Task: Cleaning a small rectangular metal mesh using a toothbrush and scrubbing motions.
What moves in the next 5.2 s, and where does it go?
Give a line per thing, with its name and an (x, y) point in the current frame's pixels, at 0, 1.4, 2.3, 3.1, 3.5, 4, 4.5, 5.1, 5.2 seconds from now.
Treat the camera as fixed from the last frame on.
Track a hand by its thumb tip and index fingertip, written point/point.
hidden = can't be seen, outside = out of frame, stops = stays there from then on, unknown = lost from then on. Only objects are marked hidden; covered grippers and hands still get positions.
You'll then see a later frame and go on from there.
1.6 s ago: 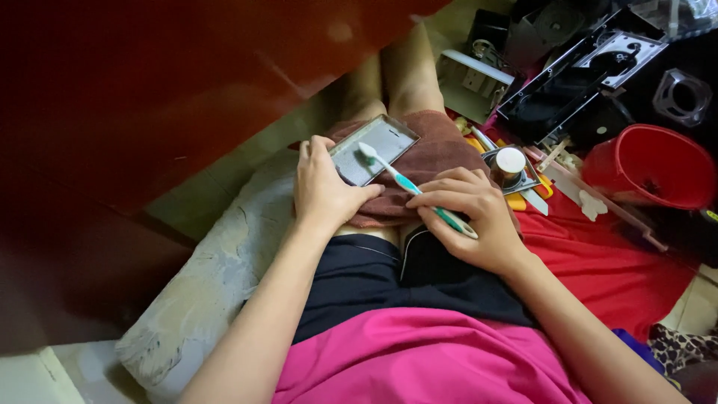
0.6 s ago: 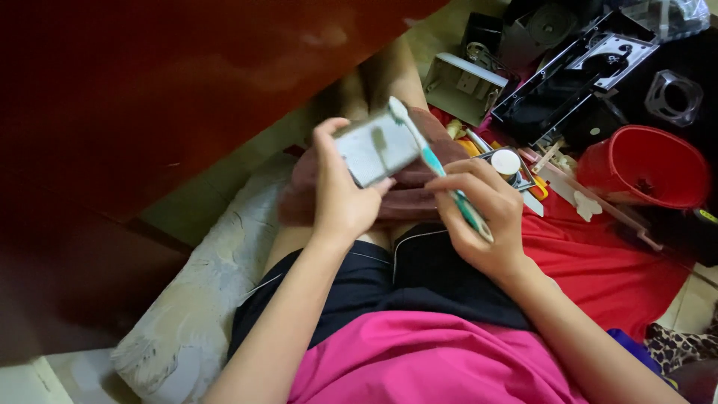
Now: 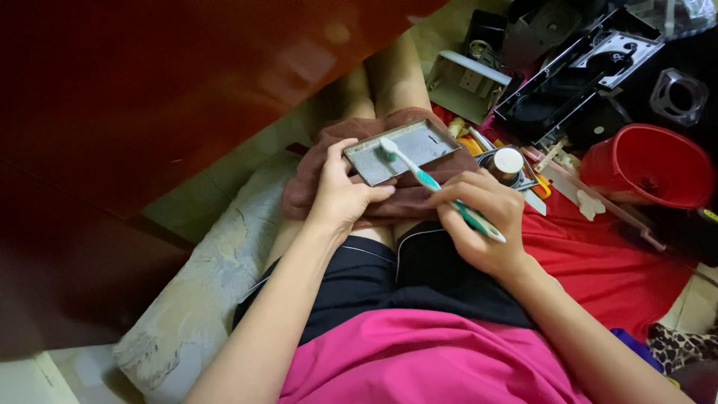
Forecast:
rectangular metal mesh cover: (401, 151) (379, 140) (377, 137) (384, 138) stops
white and teal toothbrush: (441, 191) (430, 164) (436, 173) (416, 189) (414, 193) (425, 193) (434, 206) (454, 187) (456, 180)
left hand: (400, 191)/(359, 141) (381, 177)/(342, 123) (378, 176)/(339, 123) (383, 180)/(348, 122) stops
right hand: (441, 199)/(429, 207) (417, 188)/(419, 172) (425, 179)/(420, 184) (408, 203)/(402, 206) (406, 207)/(398, 211) (418, 202)/(418, 218) (421, 211)/(435, 231) (441, 174)/(442, 208) (446, 169)/(444, 203)

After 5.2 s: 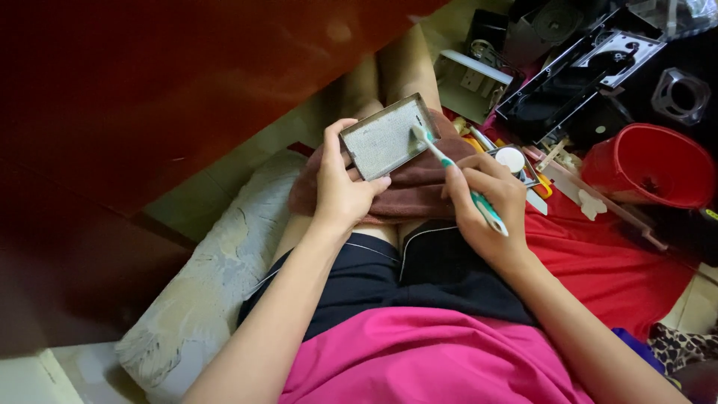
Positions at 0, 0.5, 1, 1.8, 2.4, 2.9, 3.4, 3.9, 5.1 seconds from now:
white and teal toothbrush: (459, 177) (422, 194) (426, 184) (447, 169) (441, 179) (444, 176) (452, 181) (425, 184) (436, 184)
right hand: (449, 166)/(447, 200) (411, 206)/(410, 212) (415, 196)/(413, 202) (433, 174)/(424, 174) (436, 186)/(420, 193) (443, 170)/(424, 189) (440, 174)/(439, 201) (416, 202)/(407, 195) (431, 196)/(422, 197)

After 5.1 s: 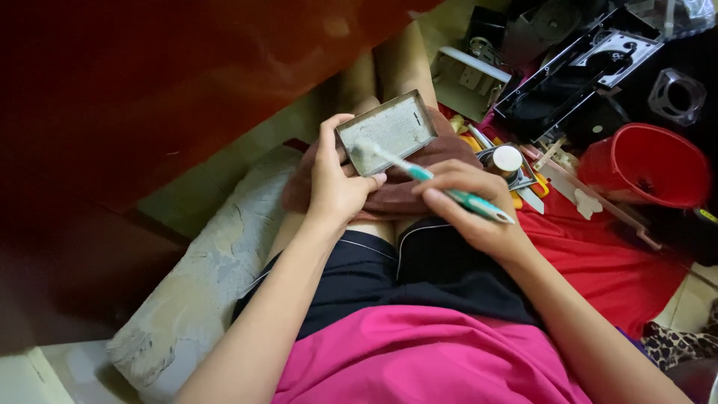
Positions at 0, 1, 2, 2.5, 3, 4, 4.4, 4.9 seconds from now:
white and teal toothbrush: (433, 181) (463, 154) (448, 165) (443, 185) (450, 172) (470, 162) stops
right hand: (428, 193)/(419, 194) (457, 162)/(450, 139) (443, 174)/(432, 151) (444, 190)/(424, 176) (449, 176)/(431, 158) (475, 153)/(459, 144) (486, 153)/(469, 138) (479, 147)/(459, 143)

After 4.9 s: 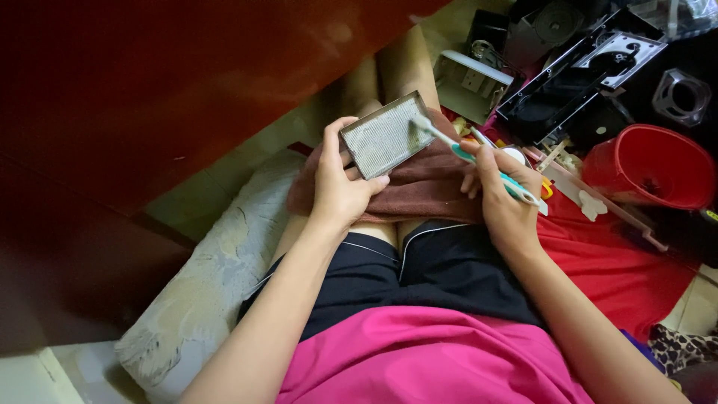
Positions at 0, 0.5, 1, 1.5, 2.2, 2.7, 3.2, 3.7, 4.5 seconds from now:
white and teal toothbrush: (473, 159) (473, 158) (453, 182) (448, 170) (450, 170) (454, 177) (462, 155) (470, 154) (468, 155)
right hand: (481, 147)/(461, 143) (470, 150)/(455, 152) (450, 175)/(436, 182) (445, 180)/(435, 166) (446, 172)/(431, 167) (452, 178)/(439, 173) (462, 154)/(449, 147) (467, 155)/(456, 147) (461, 163)/(456, 142)

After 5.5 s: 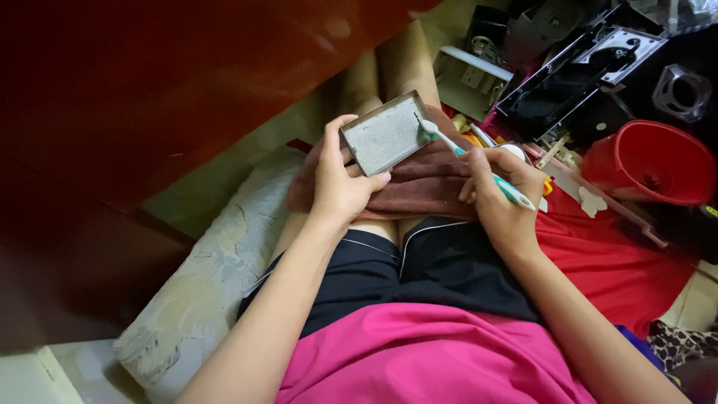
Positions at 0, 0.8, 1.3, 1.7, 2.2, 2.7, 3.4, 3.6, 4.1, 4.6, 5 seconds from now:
white and teal toothbrush: (476, 164) (458, 153) (469, 135) (434, 172) (431, 175) (442, 166) stops
left hand: (389, 174)/(354, 114) (393, 177)/(358, 121) (387, 187)/(335, 144) (386, 188)/(338, 146) (383, 188)/(339, 145) (384, 186)/(337, 146) (384, 183)/(343, 144) (383, 184)/(343, 145) (384, 185)/(343, 148) (382, 184)/(341, 147) (382, 184)/(339, 142)
right hand: (477, 149)/(464, 157) (458, 170)/(451, 148) (476, 166)/(482, 134) (439, 179)/(432, 170) (436, 179)/(435, 176) (448, 169)/(451, 170) (447, 172)/(448, 166) stops

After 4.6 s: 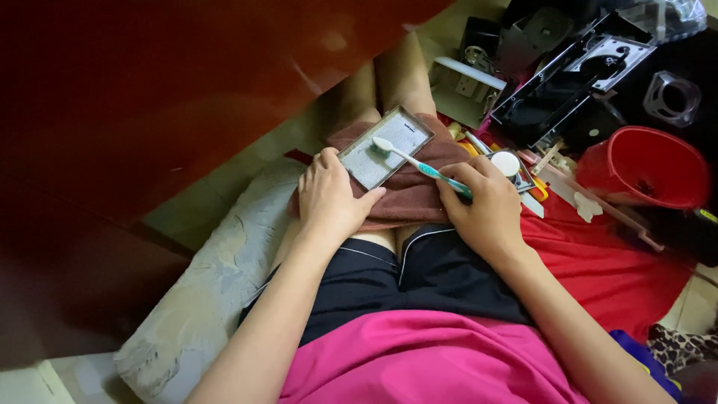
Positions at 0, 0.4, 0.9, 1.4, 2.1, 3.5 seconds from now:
white and teal toothbrush: (433, 174) (432, 176) (433, 175) (432, 175) (431, 175) (426, 150)
right hand: (439, 180)/(442, 175) (438, 184)/(440, 177) (439, 182)/(441, 177) (439, 182)/(441, 175) (437, 181)/(444, 179) (415, 149)/(441, 152)

